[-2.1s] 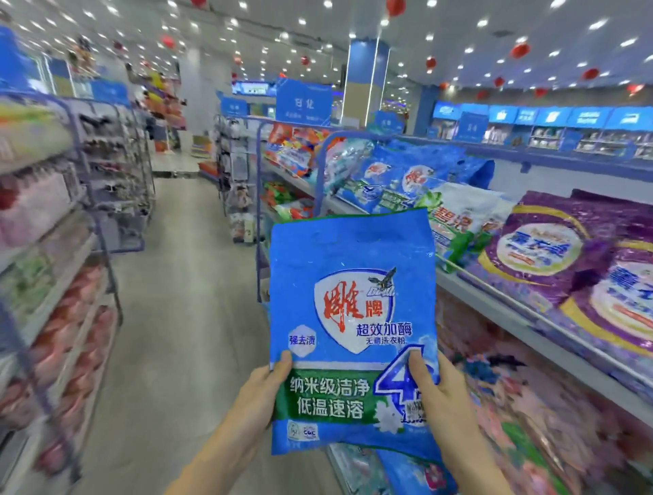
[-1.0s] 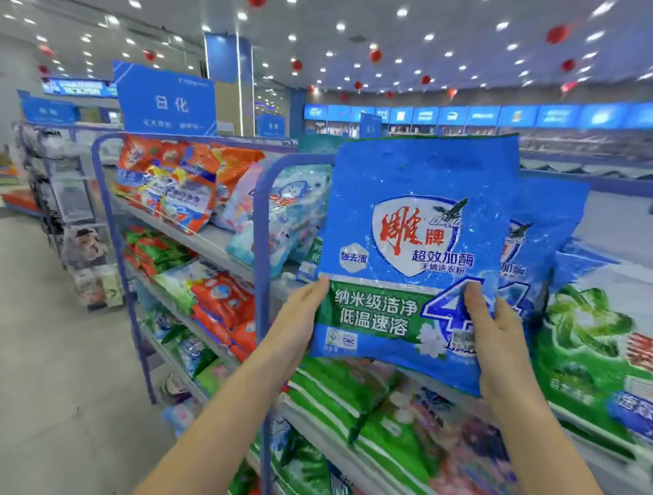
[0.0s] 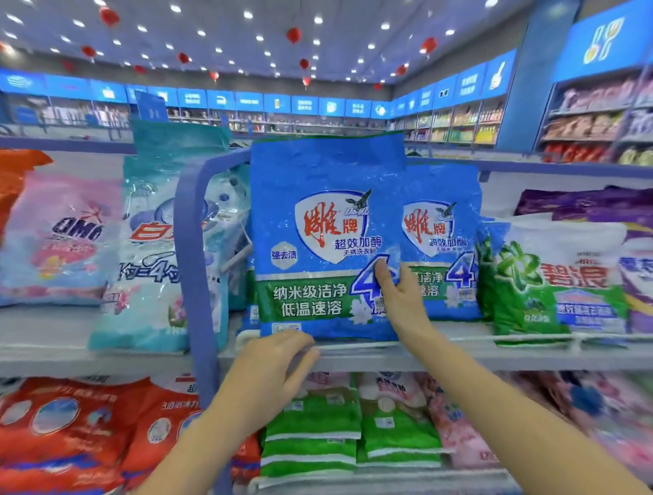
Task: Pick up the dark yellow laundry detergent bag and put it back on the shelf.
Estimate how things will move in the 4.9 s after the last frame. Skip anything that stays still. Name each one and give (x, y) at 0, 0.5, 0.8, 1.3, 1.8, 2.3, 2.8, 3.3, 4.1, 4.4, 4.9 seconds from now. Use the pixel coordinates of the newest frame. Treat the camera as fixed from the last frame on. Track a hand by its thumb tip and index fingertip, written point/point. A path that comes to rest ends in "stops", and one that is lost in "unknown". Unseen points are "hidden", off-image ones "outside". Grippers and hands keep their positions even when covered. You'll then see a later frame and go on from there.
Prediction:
blue laundry detergent bag: (329, 237) (326, 253) (323, 248) (328, 233) stops
left hand: (318, 349)/(316, 350) (320, 312)/(296, 266) (320, 304)/(296, 255) (300, 302)/(277, 266) (410, 370)/(435, 385) outside outside outside outside outside outside
right hand: (378, 256)/(378, 259) (328, 311)/(339, 260) (324, 308)/(329, 262) (383, 293)/(404, 247) outside unknown

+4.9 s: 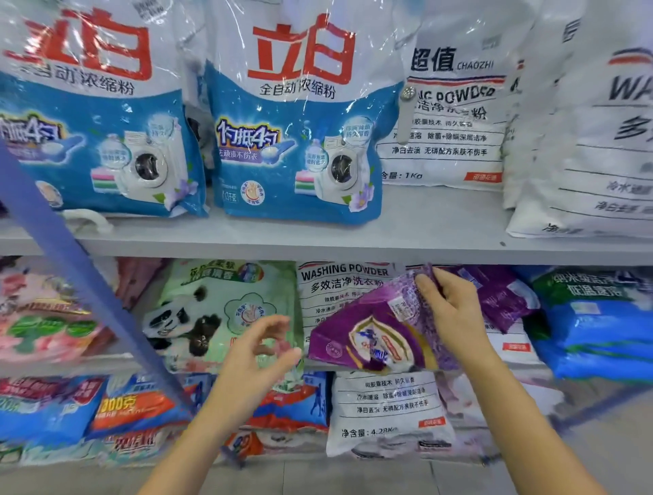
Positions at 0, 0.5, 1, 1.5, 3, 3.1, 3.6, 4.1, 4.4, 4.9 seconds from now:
purple lavender detergent bag: (380, 329) (306, 311) (196, 291) (107, 304) outside outside outside outside outside outside
left hand: (304, 350)/(296, 324) (249, 338)/(253, 309) (90, 235)/(54, 277) (94, 233)/(50, 221) outside outside outside outside outside outside
right hand: (416, 274)/(416, 295) (378, 234)/(355, 238) (299, 276)/(283, 275) (79, 236)/(79, 223) outside outside outside outside outside outside

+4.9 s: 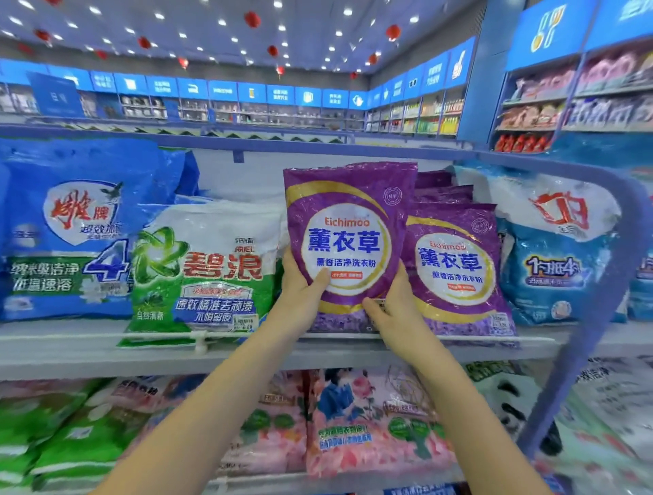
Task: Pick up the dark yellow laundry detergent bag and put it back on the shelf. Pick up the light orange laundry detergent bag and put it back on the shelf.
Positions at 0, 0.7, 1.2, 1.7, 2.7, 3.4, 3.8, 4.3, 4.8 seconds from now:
purple lavender detergent bag: (345, 248) (341, 266) (346, 262) stops
left hand: (326, 262)/(290, 234) (305, 275)/(299, 261) (322, 295)/(296, 249) (438, 425)/(446, 419) outside outside outside outside outside
right hand: (362, 297)/(389, 255) (387, 286)/(413, 250) (444, 309)/(447, 282) outside outside outside outside outside outside

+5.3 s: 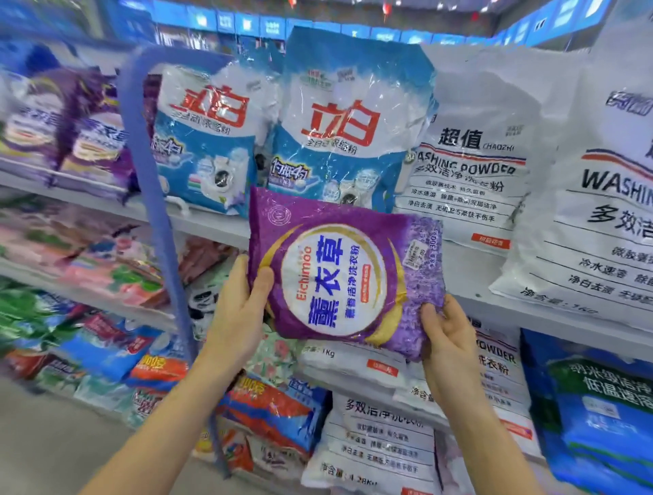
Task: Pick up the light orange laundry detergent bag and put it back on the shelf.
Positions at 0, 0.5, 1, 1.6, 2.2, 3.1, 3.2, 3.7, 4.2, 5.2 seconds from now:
purple lavender detergent bag: (342, 276) (325, 253) (267, 260) (170, 253) outside (18, 97) (22, 95) (27, 104) (40, 100) (109, 121)
left hand: (270, 264)/(274, 254) (335, 202)/(319, 157) (254, 182)/(232, 155) (115, 264)/(139, 270) outside outside/(8, 105) outside/(19, 102) outside/(26, 112) (16, 90)/(46, 99) (94, 119)/(108, 130)
right hand: (421, 305)/(414, 285) (375, 292)/(411, 261) (300, 236)/(294, 227) (203, 231)/(194, 223) outside (18, 124)/(48, 104) (16, 117)/(42, 96) (36, 131)/(47, 107) (46, 127)/(55, 106) (118, 146)/(130, 128)

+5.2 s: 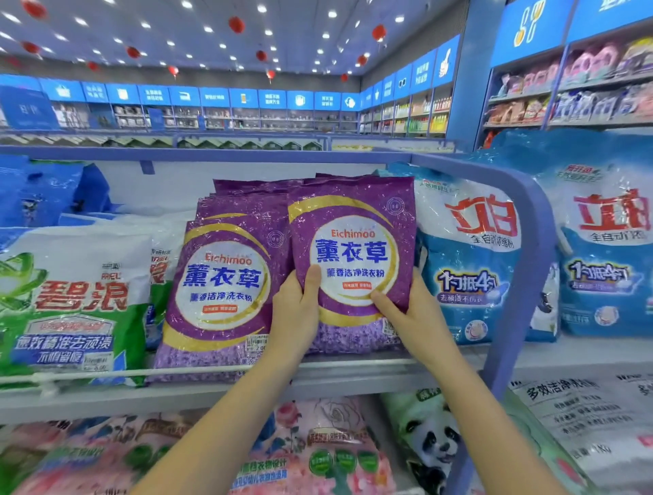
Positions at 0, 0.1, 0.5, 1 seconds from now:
purple lavender detergent bag: (352, 263) (358, 280) (355, 285) (355, 288)
left hand: (315, 263)/(324, 272) (320, 281)/(323, 289) (306, 289)/(305, 286) (263, 325)/(241, 298)
right hand: (370, 293)/(384, 266) (371, 317)/(385, 283) (404, 292)/(419, 276) (358, 326)/(373, 288)

